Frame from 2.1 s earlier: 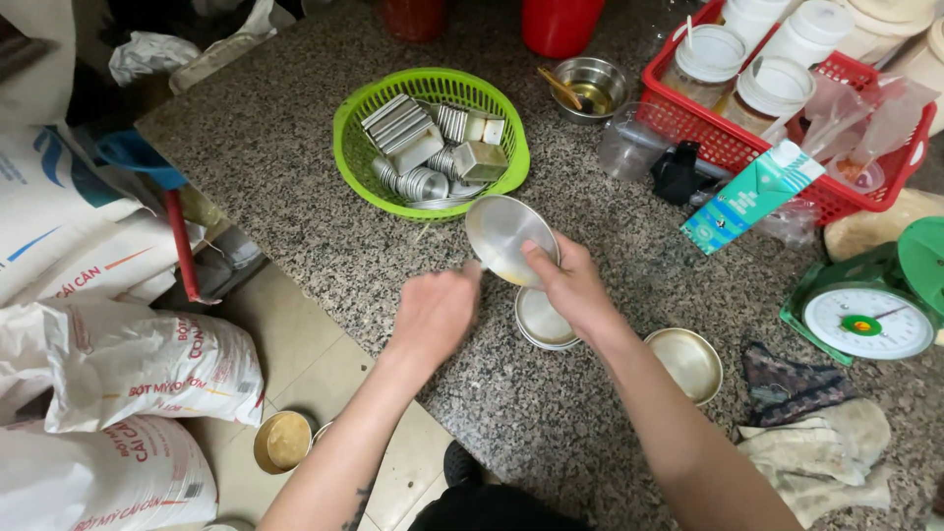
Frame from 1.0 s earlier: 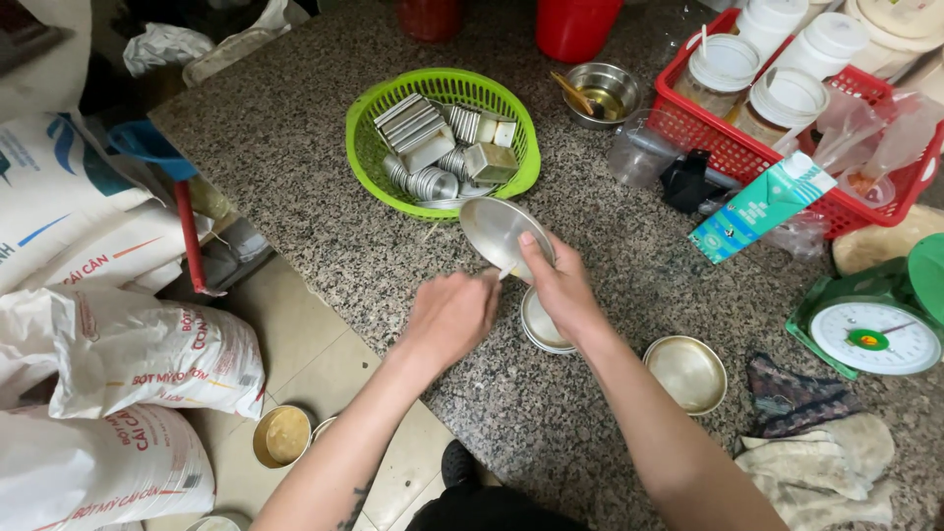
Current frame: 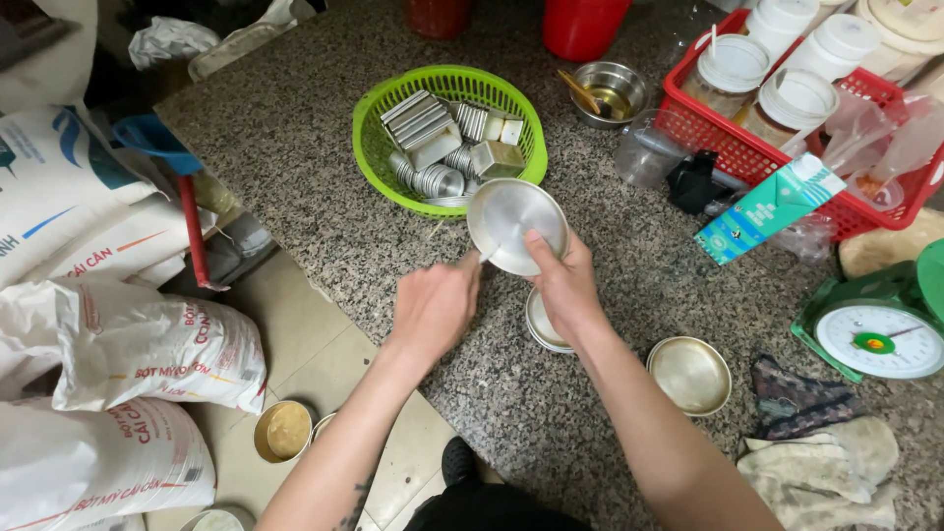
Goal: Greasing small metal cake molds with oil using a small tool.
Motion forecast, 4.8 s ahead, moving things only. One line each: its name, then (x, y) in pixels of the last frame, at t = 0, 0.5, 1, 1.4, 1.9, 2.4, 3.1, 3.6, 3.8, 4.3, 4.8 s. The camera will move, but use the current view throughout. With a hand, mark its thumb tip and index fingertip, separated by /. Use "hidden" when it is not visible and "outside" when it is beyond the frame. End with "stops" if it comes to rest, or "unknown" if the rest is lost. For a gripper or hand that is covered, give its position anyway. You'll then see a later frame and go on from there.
small metal scraping tool: (485, 255) (487, 254) (469, 257) (482, 259) (481, 263) (488, 269) (441, 235) (459, 280) (469, 283) (456, 293) (462, 294)
round metal cake mold: (518, 226) (525, 222) (515, 233) (510, 235) (504, 240) (506, 242) (544, 250) (701, 368) (699, 381) stops
round metal cake mold: (555, 316) (555, 316) (555, 316) (555, 316) (555, 316) (555, 316) (555, 316) (555, 316) (555, 316) (561, 312) (575, 308)
left hand: (473, 273)/(470, 287) (473, 271)/(475, 281) (460, 268)/(462, 276) (472, 276)/(466, 295) (468, 277)/(465, 296) (466, 288)/(468, 295) (437, 250)/(442, 251) (459, 296)/(462, 304) (466, 299)/(471, 306) (450, 309)/(458, 318) (456, 311)/(463, 316)
right hand: (531, 232)/(533, 215) (540, 232)/(543, 218) (527, 242)/(528, 226) (522, 243)/(521, 216) (515, 247)/(513, 217) (518, 250)/(513, 220) (556, 248)/(576, 234) (744, 364)/(737, 371) (739, 380)/(738, 374) (591, 315)/(605, 312) (606, 295)/(610, 291)

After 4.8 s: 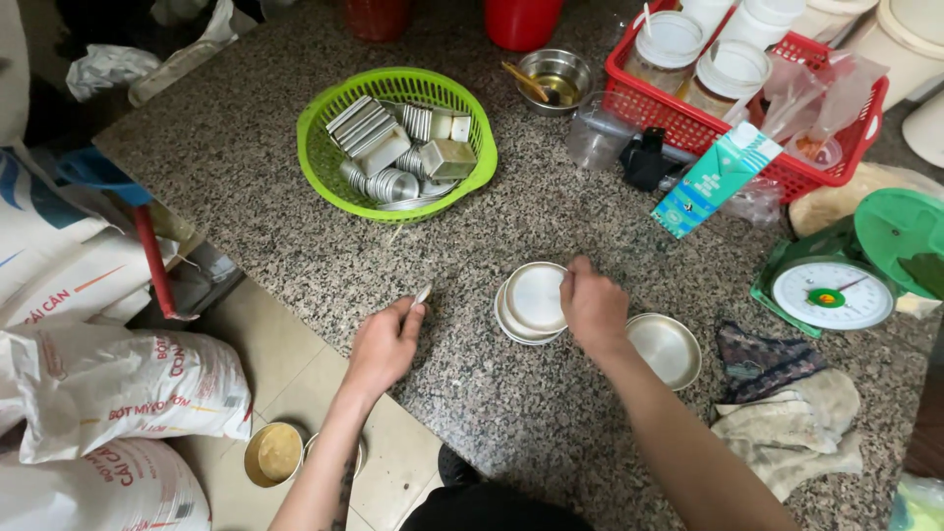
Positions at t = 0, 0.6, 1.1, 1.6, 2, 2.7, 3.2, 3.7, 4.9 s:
small metal scraping tool: (423, 295) (431, 240) (458, 263) (465, 264) (460, 264) (458, 260) (449, 241) (416, 234) (421, 278)
round metal cake mold: (540, 296) (490, 259) (492, 244) (482, 245) (482, 240) (488, 239) (504, 240) (507, 247) (650, 341)
round metal cake mold: (516, 317) (516, 317) (516, 317) (516, 317) (516, 317) (516, 317) (516, 317) (516, 317) (531, 301)
left hand: (417, 312)/(427, 317) (451, 255)/(449, 269) (438, 277)/(443, 281) (444, 284)/(451, 290) (448, 284)/(452, 292) (438, 273)/(445, 281) (444, 262)/(444, 267) (414, 253)/(426, 254) (416, 294)/(426, 296)
right hand: (570, 280)/(574, 276) (505, 261)/(504, 255) (502, 252)/(502, 233) (498, 250)/(489, 231) (500, 247)/(494, 227) (503, 247)/(502, 224) (524, 241)/(531, 236) (585, 210)/(523, 221) (566, 295)/(577, 293)

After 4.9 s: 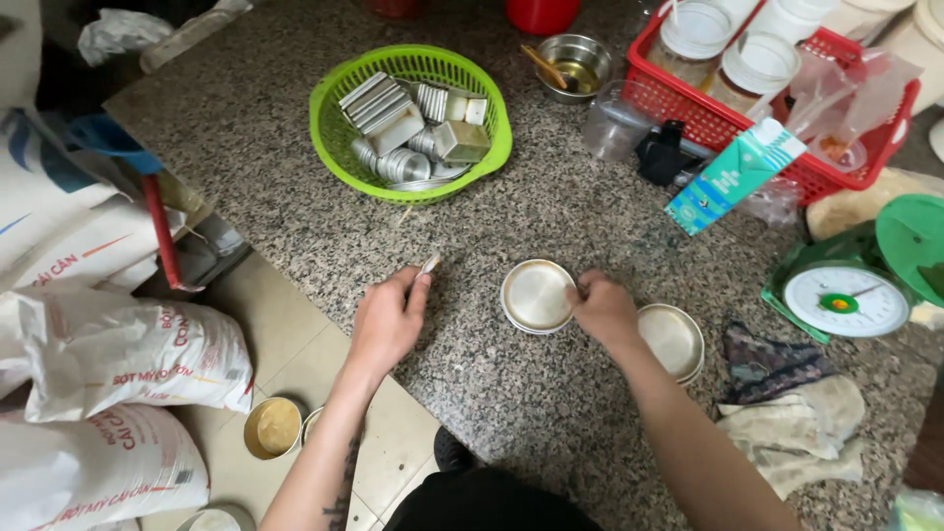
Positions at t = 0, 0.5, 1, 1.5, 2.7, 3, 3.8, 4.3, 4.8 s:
small metal scraping tool: (429, 265) (430, 262) (414, 209) (416, 219) (456, 239) (459, 249) (440, 222) (445, 218) (461, 252)
round metal cake mold: (537, 294) (529, 280) (481, 231) (507, 197) (507, 199) (482, 213) (476, 231) (478, 237) (483, 219)
left hand: (424, 281)/(432, 283) (427, 277)/(435, 280) (431, 220)/(436, 227) (422, 232)/(429, 234) (448, 258)/(459, 255) (449, 269)/(446, 284) (409, 242)/(419, 228) (417, 239)/(420, 223) (452, 268)/(447, 283)
right hand: (572, 289)/(584, 288) (555, 258)/(559, 255) (498, 231)/(503, 205) (523, 199)/(524, 198) (519, 198)/(520, 199) (488, 222)/(488, 212) (488, 241)/(481, 221) (493, 247)/(483, 232) (497, 217)/(494, 192)

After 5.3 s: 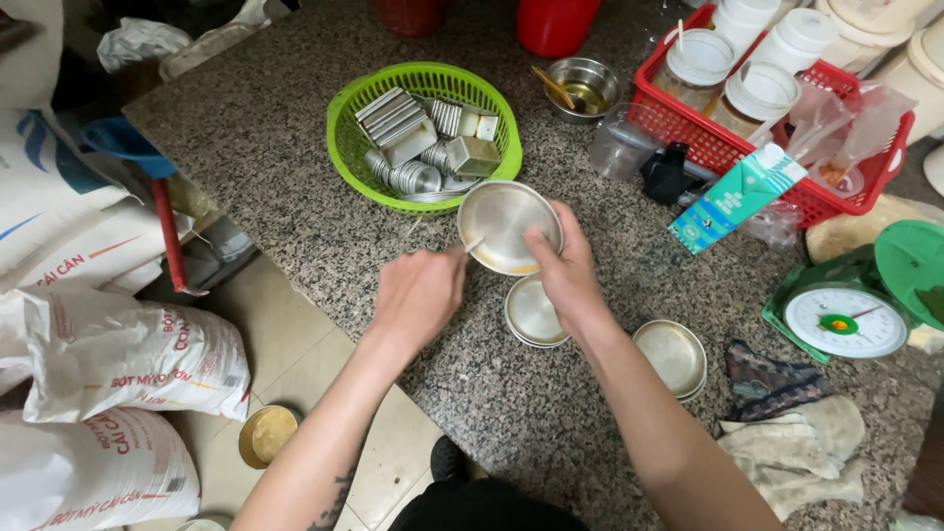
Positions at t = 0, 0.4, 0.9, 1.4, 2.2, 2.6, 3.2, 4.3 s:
small metal scraping tool: (472, 245) (485, 262) (485, 265) (484, 259) (473, 251) (477, 245) (487, 262) (452, 230)
round metal cake mold: (509, 227) (499, 229) (498, 226) (501, 224) (511, 214) (519, 208) (490, 229) (524, 225)
left hand: (458, 264)/(451, 285) (471, 281)/(464, 296) (480, 279)/(470, 297) (470, 274)/(463, 291) (465, 265)/(463, 276) (466, 265)/(467, 272) (473, 281)/(467, 295) (450, 250)/(468, 252)
right hand: (528, 231)/(536, 203) (511, 231)/(518, 219) (517, 224)/(510, 203) (524, 221)/(511, 205) (527, 224)/(534, 198) (532, 220)/(545, 196) (503, 232)/(504, 199) (603, 210)/(538, 204)

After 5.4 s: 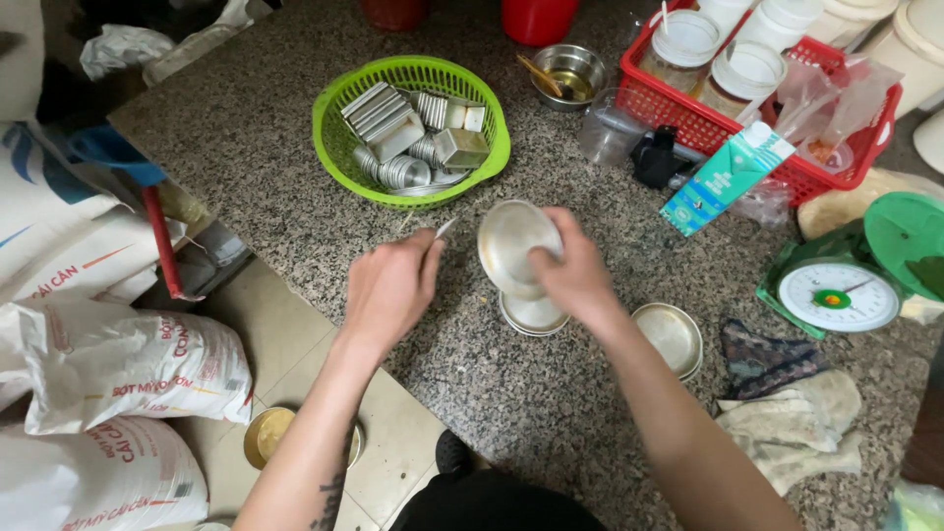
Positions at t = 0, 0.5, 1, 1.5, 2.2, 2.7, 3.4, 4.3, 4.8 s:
small metal scraping tool: (444, 229) (463, 271) (439, 274) (426, 274) (456, 255) (452, 250) (444, 248) (452, 244) (431, 237)
round metal cake mold: (519, 249) (674, 335) (656, 334) stops
round metal cake mold: (533, 308) (533, 308) (535, 293) (541, 264) (472, 222) (472, 215) (454, 214) (447, 207) (453, 207)
left hand: (437, 248)/(435, 260) (455, 286)/(457, 290) (430, 287)/(435, 294) (419, 289)/(424, 295) (445, 272)/(439, 286) (444, 265)/(440, 283) (433, 267)/(430, 287) (442, 262)/(439, 284) (423, 253)/(423, 268)
right hand: (533, 254)/(533, 216) (702, 333)/(711, 332) (566, 291)/(575, 294) (567, 264)/(578, 257) (491, 227)/(483, 206) (494, 218)/(482, 201) (478, 207)/(467, 190) (475, 211)/(470, 189) (477, 209)/(475, 186)

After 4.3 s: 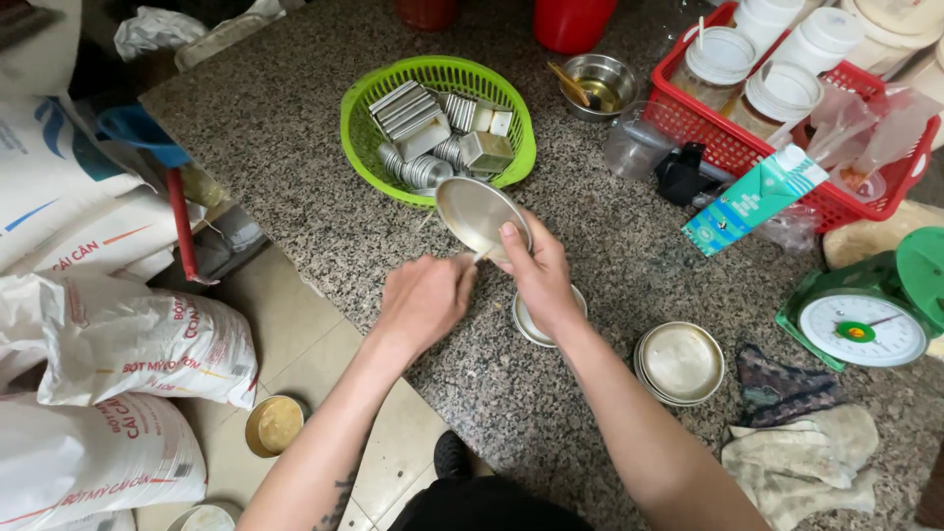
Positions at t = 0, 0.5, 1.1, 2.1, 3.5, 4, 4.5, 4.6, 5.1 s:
small metal scraping tool: (481, 255) (460, 247) (470, 247) (450, 272) (466, 266) (463, 258) (423, 275) (424, 276) (487, 259)
round metal cake mold: (482, 220) (488, 220) (491, 219) (676, 317) (692, 358) stops
round metal cake mold: (543, 316) (543, 316) (543, 316) (543, 316) (540, 276) (548, 308) (583, 325) (594, 322) (524, 299)
stack of round metal cake molds: hidden hidden hidden hidden (547, 321) (547, 321) (583, 331) (588, 332) (592, 336)
left hand: (470, 273)/(465, 294) (452, 263)/(450, 277) (454, 262)/(448, 279) (446, 288)/(449, 293) (471, 277)/(476, 279) (468, 272)/(467, 277) (430, 288)/(431, 294) (429, 288)/(430, 295) (497, 275)/(494, 280)
right hand: (507, 224)/(503, 201) (510, 223)/(509, 199) (514, 224)/(512, 199) (726, 309)/(732, 318) (568, 263)/(570, 256) (576, 289)/(575, 289) (612, 306)/(615, 308) (616, 293)/(617, 294) (539, 258)/(537, 249)

